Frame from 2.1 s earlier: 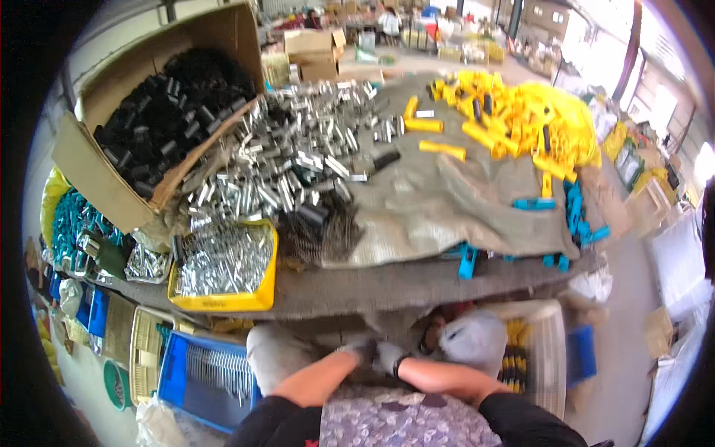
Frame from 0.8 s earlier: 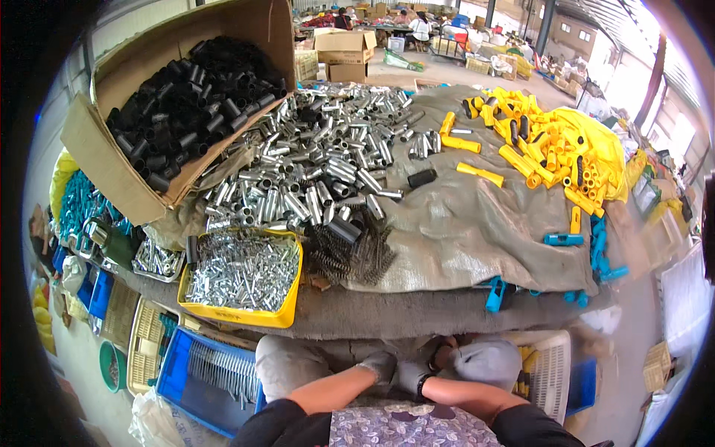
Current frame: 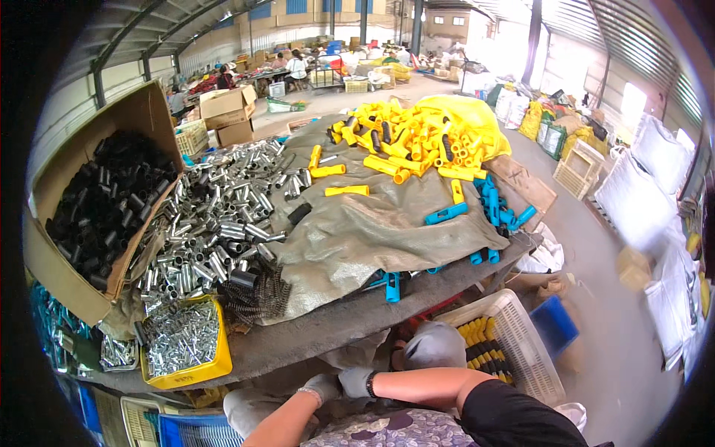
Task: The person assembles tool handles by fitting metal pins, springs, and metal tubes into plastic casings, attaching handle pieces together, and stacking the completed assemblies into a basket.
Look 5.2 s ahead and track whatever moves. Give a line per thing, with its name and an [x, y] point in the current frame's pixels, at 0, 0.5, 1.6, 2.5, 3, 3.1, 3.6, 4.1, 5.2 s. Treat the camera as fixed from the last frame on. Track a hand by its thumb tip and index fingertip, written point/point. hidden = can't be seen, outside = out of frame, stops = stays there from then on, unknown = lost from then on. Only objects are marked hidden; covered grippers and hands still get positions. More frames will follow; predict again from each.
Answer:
yellow and black tool handle assembly: hidden hidden hidden [388, 409] [306, 416] [301, 407] [273, 397] [283, 443] outside
left hand: [343, 394]/[342, 384] [350, 396]/[352, 387] [332, 389]/[330, 375] [335, 431]/[328, 411] outside outside unknown
right hand: [344, 389]/[347, 384] [341, 397]/[341, 392] [331, 396]/[330, 387] [444, 414]/[428, 394] [360, 405]/[348, 394] [366, 401]/[356, 388] [381, 414]/[372, 404] [366, 412]/[356, 402] outside

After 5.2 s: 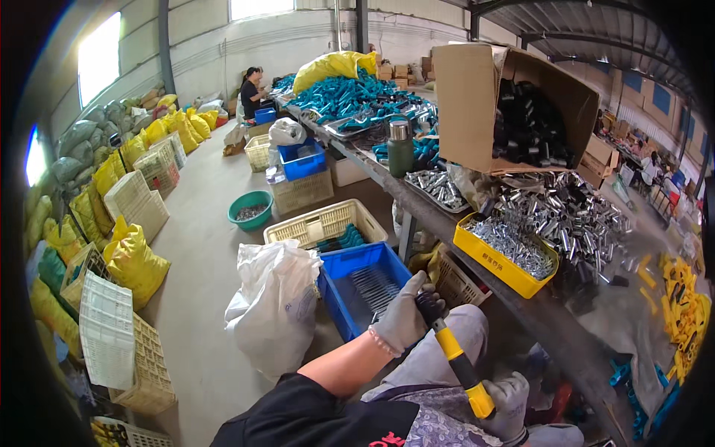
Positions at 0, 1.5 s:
yellow and black tool handle assembly: [458, 360] [504, 374]
left hand: [423, 273]/[431, 288] [490, 328]/[526, 306]
right hand: [479, 402]/[488, 383] [506, 414]/[516, 399]

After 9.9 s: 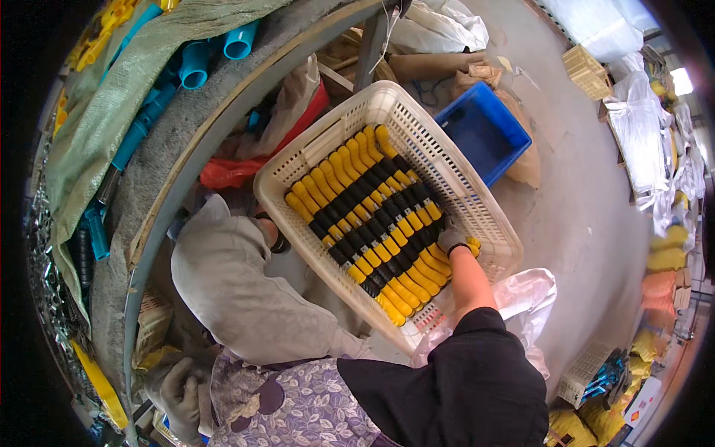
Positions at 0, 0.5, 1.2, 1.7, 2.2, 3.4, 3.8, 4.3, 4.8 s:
yellow and black tool handle assembly: [438, 219] [440, 217] [425, 208] hidden hidden hidden hidden hidden hidden
black plastic sleeve: hidden hidden hidden [67, 170] [67, 170] [74, 163] [77, 363] [104, 405] [104, 405]
smooth black plastic sleeve: [62, 315] [62, 315] [62, 315] [62, 315] [62, 315] hidden [82, 379] [108, 417] [108, 417]
left hand: [191, 381]/[187, 364] [183, 386]/[179, 368] [191, 402]/[183, 382] outside outside [147, 403]/[142, 389] [145, 407]/[139, 392] [130, 425]/[117, 430] [119, 420]/[109, 416]
right hand: [445, 229]/[446, 219] [452, 232]/[450, 214] [402, 194]/[415, 177] [161, 302]/[129, 289] unknown

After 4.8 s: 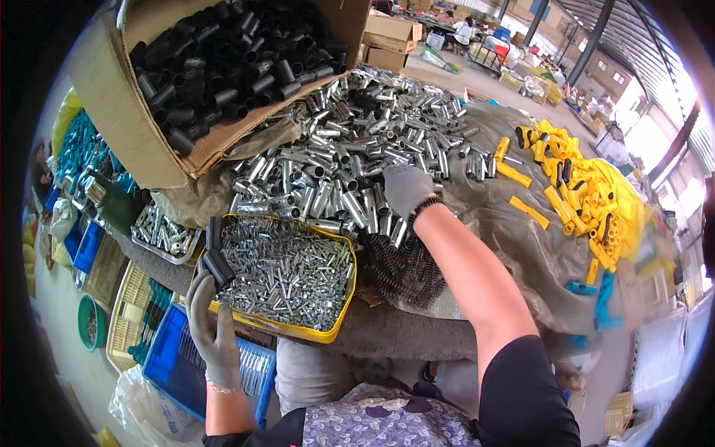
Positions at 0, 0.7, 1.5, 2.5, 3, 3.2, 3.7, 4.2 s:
ribbed black plastic sleeve: hidden [475, 150] [239, 287] stops
short black plastic sleeve: hidden hidden hidden hidden hidden [420, 225] [439, 208] [461, 189]
left hand: [223, 306]/[209, 278] [221, 332]/[209, 305] [220, 323]/[206, 299] [225, 324]/[215, 302] [228, 323]/[219, 301] unknown
right hand: [393, 184]/[395, 180] [450, 169]/[447, 148] [404, 195]/[399, 190] [421, 224]/[413, 219] [433, 244]/[434, 228] [421, 233]/[433, 218] [453, 229]/[452, 203] [449, 256]/[444, 240]

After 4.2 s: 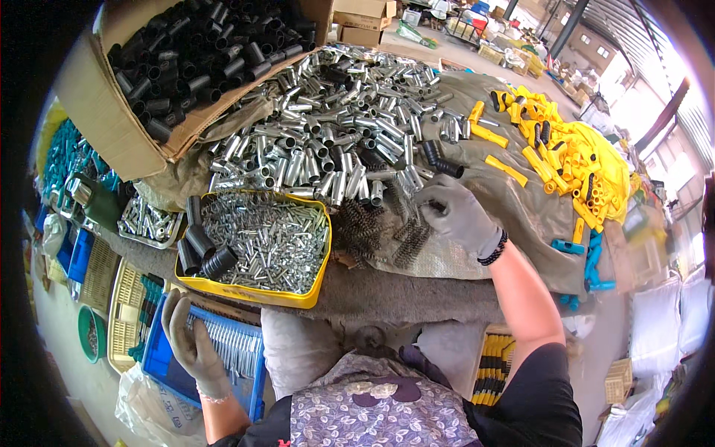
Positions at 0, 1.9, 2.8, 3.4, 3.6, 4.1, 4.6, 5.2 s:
silver metal tube: hidden [407, 176] [471, 291] [450, 286] [444, 289] [445, 368] [418, 395] [391, 369]
metal pin: hidden hidden hidden hidden hidden [374, 353] [383, 404] hidden
left hand: [195, 321]/[185, 300] [237, 319]/[227, 297] [273, 112]/[277, 104] [276, 116]/[297, 103] [252, 92]/[252, 81] [341, 341]/[347, 322] [379, 410]/[381, 402] [396, 373]/[389, 354]
right hand: [424, 215]/[417, 200] [410, 159]/[398, 151] [482, 290]/[480, 280] [460, 290]/[456, 275] [453, 298]/[454, 278] [453, 376]/[457, 351] [429, 394]/[424, 383] [394, 366]/[382, 370]

